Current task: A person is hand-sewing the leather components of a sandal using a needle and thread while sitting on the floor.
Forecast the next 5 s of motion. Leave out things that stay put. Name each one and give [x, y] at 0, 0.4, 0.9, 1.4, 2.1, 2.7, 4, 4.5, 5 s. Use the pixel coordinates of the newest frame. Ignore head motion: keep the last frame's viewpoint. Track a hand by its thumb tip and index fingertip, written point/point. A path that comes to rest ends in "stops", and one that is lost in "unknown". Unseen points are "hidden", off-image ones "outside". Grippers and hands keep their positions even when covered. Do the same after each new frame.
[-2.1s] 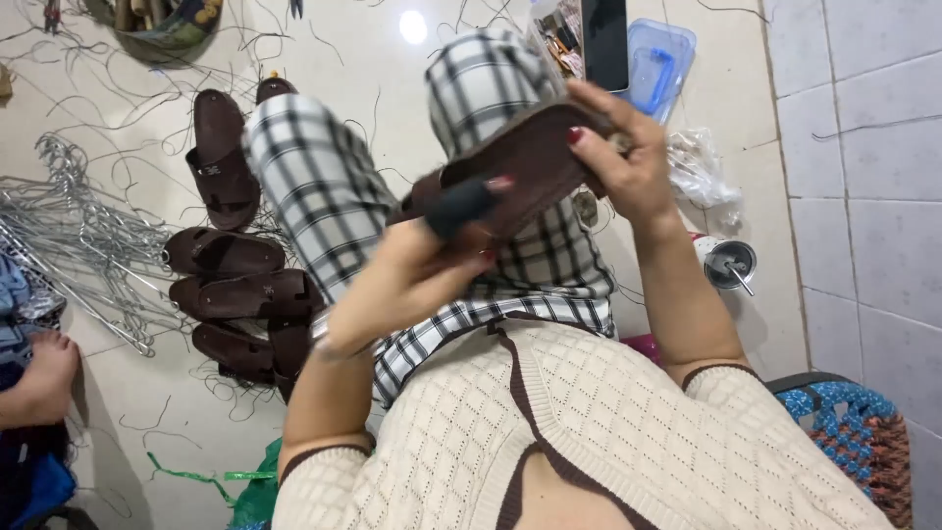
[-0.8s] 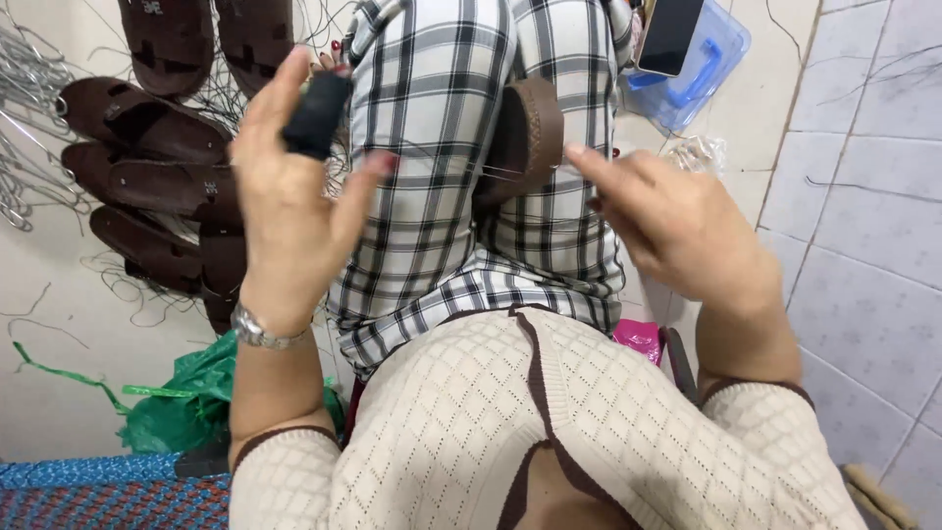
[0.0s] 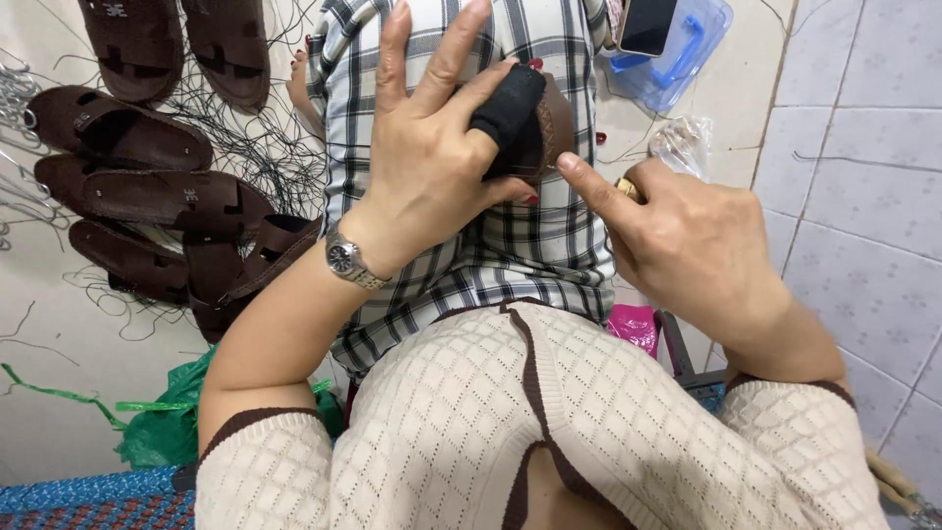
brown leather sandal: [539, 130] [543, 124] [540, 122] [533, 125] [521, 113] [521, 113] [521, 112] [522, 127] [519, 130]
wooden-handled sewing awl: [621, 187] [612, 176] [609, 168] [578, 169] [553, 162] [554, 175] [621, 212] [604, 234] [611, 219]
thin dark sewing thread: hidden hidden hidden hidden [485, 157] [504, 176] [551, 193] [518, 211] hidden
left hand: [541, 201]/[491, 144] [540, 196]/[499, 132] [538, 195]/[502, 122] [544, 204]/[493, 107] [482, 201]/[464, 200] [493, 204]/[499, 177] [528, 162]/[533, 143] [489, 241]/[499, 209] [105, 118]/[64, 157]
right hand: [623, 196]/[562, 158] [618, 193]/[563, 155] [620, 182]/[560, 155] [572, 174]/[558, 161] [562, 176]/[546, 161] [560, 185]/[556, 176] [562, 220]/[564, 227] [550, 241]/[542, 206] [807, 179]/[880, 174]

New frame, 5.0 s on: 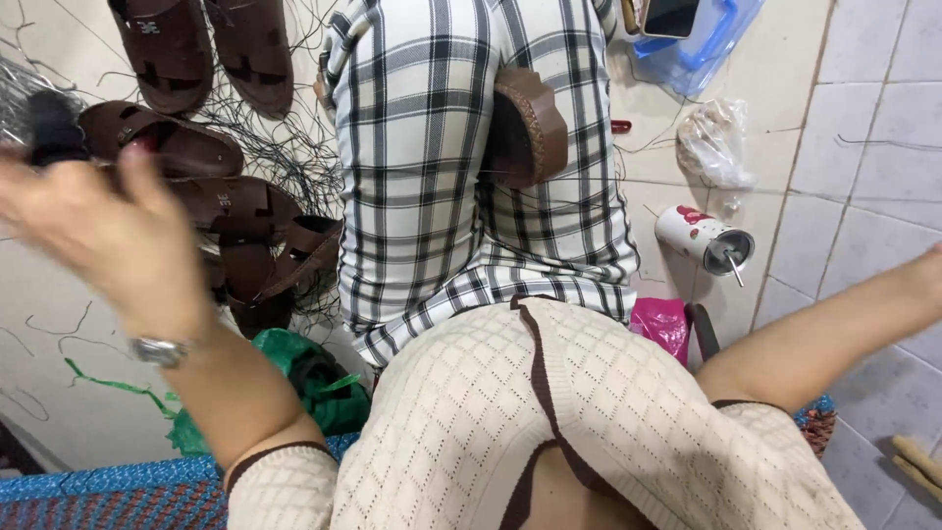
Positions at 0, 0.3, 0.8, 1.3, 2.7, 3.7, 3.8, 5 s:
brown leather sandal: [525, 128] [522, 120] [528, 114] [513, 117] [546, 120] [534, 121] [531, 127] [521, 144]
wooden-handled sewing awl: [615, 221] [619, 212] [597, 180] [608, 209] [621, 184] [597, 181] [602, 209] [699, 273]
left hand: [128, 141]/[95, 180] [498, 182]/[452, 185] [504, 178]/[462, 190] [502, 207]/[460, 209] [569, 173]/[499, 116] [549, 151]/[511, 94] [555, 165]/[523, 114] [510, 222]/[509, 179]
right hand: [841, 166]/[925, 159] [568, 210]/[561, 173] [544, 161]/[579, 97] [562, 204]/[564, 205] [611, 200]/[569, 163] [601, 179]/[564, 171] [616, 204]/[570, 193] [679, 277]/[640, 246]

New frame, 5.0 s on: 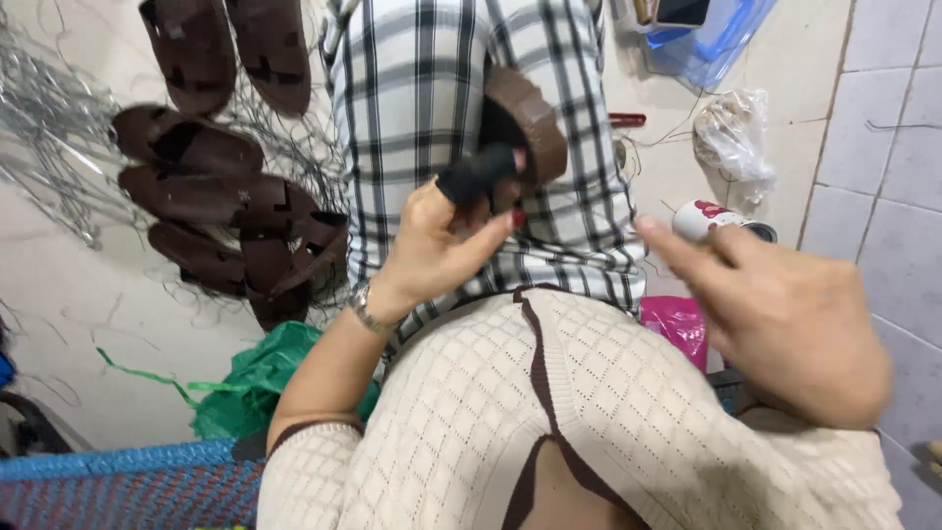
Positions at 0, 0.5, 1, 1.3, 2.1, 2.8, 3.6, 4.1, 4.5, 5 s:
brown leather sandal: [524, 127] [524, 126] [530, 127] [544, 134] [516, 138] [520, 131] [525, 131] [537, 132] [526, 128] [528, 138]
wooden-handled sewing awl: [704, 250] [644, 235] [637, 233] [686, 196] [912, 161] [610, 218] [618, 193] [615, 183] [604, 177] [586, 199]
thin dark sewing thread: [574, 206] [555, 218] [548, 218] [603, 215] [568, 210] [537, 206] hidden hidden hidden hidden
left hand: [514, 205]/[513, 161] [533, 194]/[519, 141] [526, 197]/[524, 160] [542, 202]/[531, 176] [402, 207]/[388, 146] [511, 182]/[477, 202] [520, 215]/[455, 96] [563, 180]/[504, 148] [543, 175]/[508, 124] [550, 168]/[517, 117]
right hand: [684, 255]/[643, 225] [588, 253]/[591, 251] [585, 259]/[584, 263] [644, 215]/[641, 219] [810, 129]/[820, 83] [550, 217]/[546, 222] [636, 201]/[558, 172] [619, 206]/[573, 169] [614, 183]/[561, 172] [601, 195]/[554, 195]

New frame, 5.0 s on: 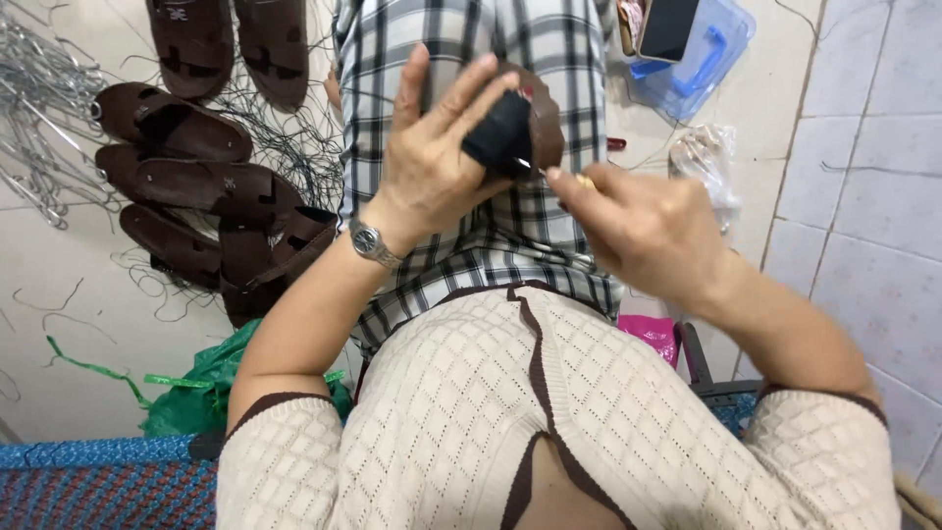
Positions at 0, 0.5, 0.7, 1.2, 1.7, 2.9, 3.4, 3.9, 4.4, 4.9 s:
wooden-handled sewing awl: [581, 181] [573, 188] [559, 191] [653, 232] [626, 227] [708, 200] [598, 200] [621, 199] [614, 195] [620, 188]
thin dark sewing thread: hidden [509, 205] [520, 208] [555, 205] [553, 204] hidden [537, 183] hidden hidden hidden
left hand: [547, 156]/[522, 103] [500, 209]/[469, 193] [503, 238]/[512, 215] [523, 211]/[527, 168] [531, 196]/[526, 151] [480, 196]/[479, 167] [513, 164]/[501, 171] [197, 125]/[182, 154] [546, 204]/[521, 114] [557, 186]/[525, 110]
right hand: [596, 178]/[553, 174] [576, 189]/[577, 192] [573, 204]/[563, 194] [659, 250]/[615, 215] [571, 240]/[576, 237] [711, 176]/[705, 149] [548, 191]/[551, 209] [602, 227]/[579, 189] [623, 207]/[562, 169] [620, 209]/[579, 180]

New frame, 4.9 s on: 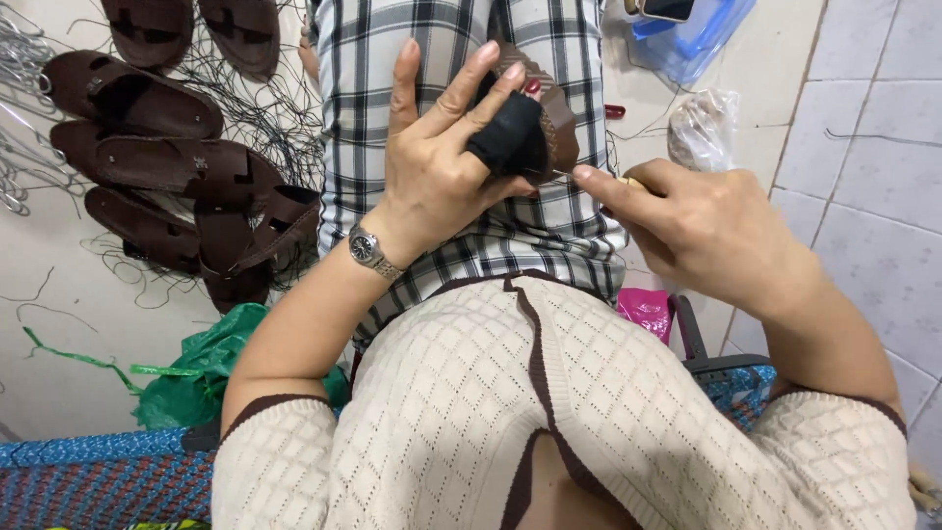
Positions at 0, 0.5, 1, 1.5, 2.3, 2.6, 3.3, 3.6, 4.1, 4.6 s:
brown leather sandal: [539, 115] [524, 119] [525, 127] [536, 133] [536, 130] [524, 125] [518, 122] [518, 113] [518, 120] [529, 123]
wooden-handled sewing awl: [627, 183] [585, 184] [583, 201] [609, 216] [693, 195] [567, 243] [601, 219] [599, 206] [625, 214] [620, 206]
thin dark sewing thread: hidden hidden [511, 223] [543, 202] [596, 204] [510, 231] [524, 197] [529, 184] [399, 167] hidden
left hand: [559, 182]/[524, 96] [554, 180]/[523, 95] [497, 247]/[478, 214] [524, 223]/[528, 185] [517, 203]/[518, 181] [491, 254]/[499, 170] [492, 196]/[490, 186] [501, 162]/[493, 166] [237, 112]/[225, 118] [551, 211]/[519, 118]
right hand: [625, 204]/[582, 174] [588, 196]/[552, 178] [603, 209]/[580, 196] [622, 237]/[582, 205] [648, 206]/[644, 210] [536, 242]/[521, 226] [556, 216]/[560, 187] [547, 186]/[548, 205] [597, 232]/[569, 209] [625, 217]/[566, 180]

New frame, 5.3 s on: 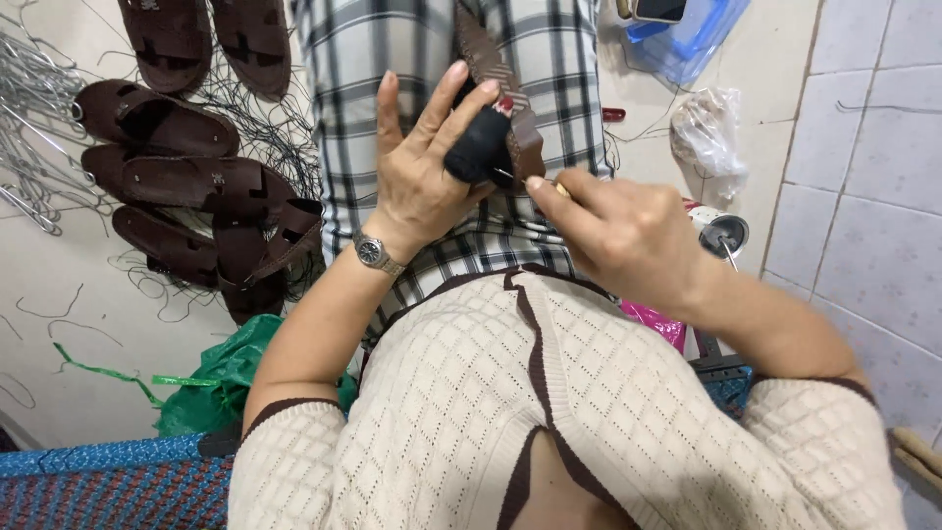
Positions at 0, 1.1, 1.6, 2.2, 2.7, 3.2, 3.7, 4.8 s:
wooden-handled sewing awl: [556, 188] [551, 188] [632, 224] [613, 231] [604, 222] [612, 219] [655, 220] [596, 207]
thin dark sewing thread: hidden [512, 220] [540, 209] [544, 212] [538, 204] [549, 214] [558, 217] [531, 201]
left hand: [516, 140]/[507, 118] [481, 243]/[493, 227] [499, 211]/[507, 176] [516, 191]/[511, 162] [522, 185]/[514, 158] [525, 189]/[516, 162] [507, 195]/[500, 148] [494, 198]/[492, 190]
right hand: [559, 183]/[532, 172] [575, 197]/[556, 187] [641, 237]/[586, 198] [557, 234]/[560, 229] [549, 238]/[557, 232] [555, 240]/[565, 218] [615, 240]/[618, 244] [550, 204]/[554, 167]

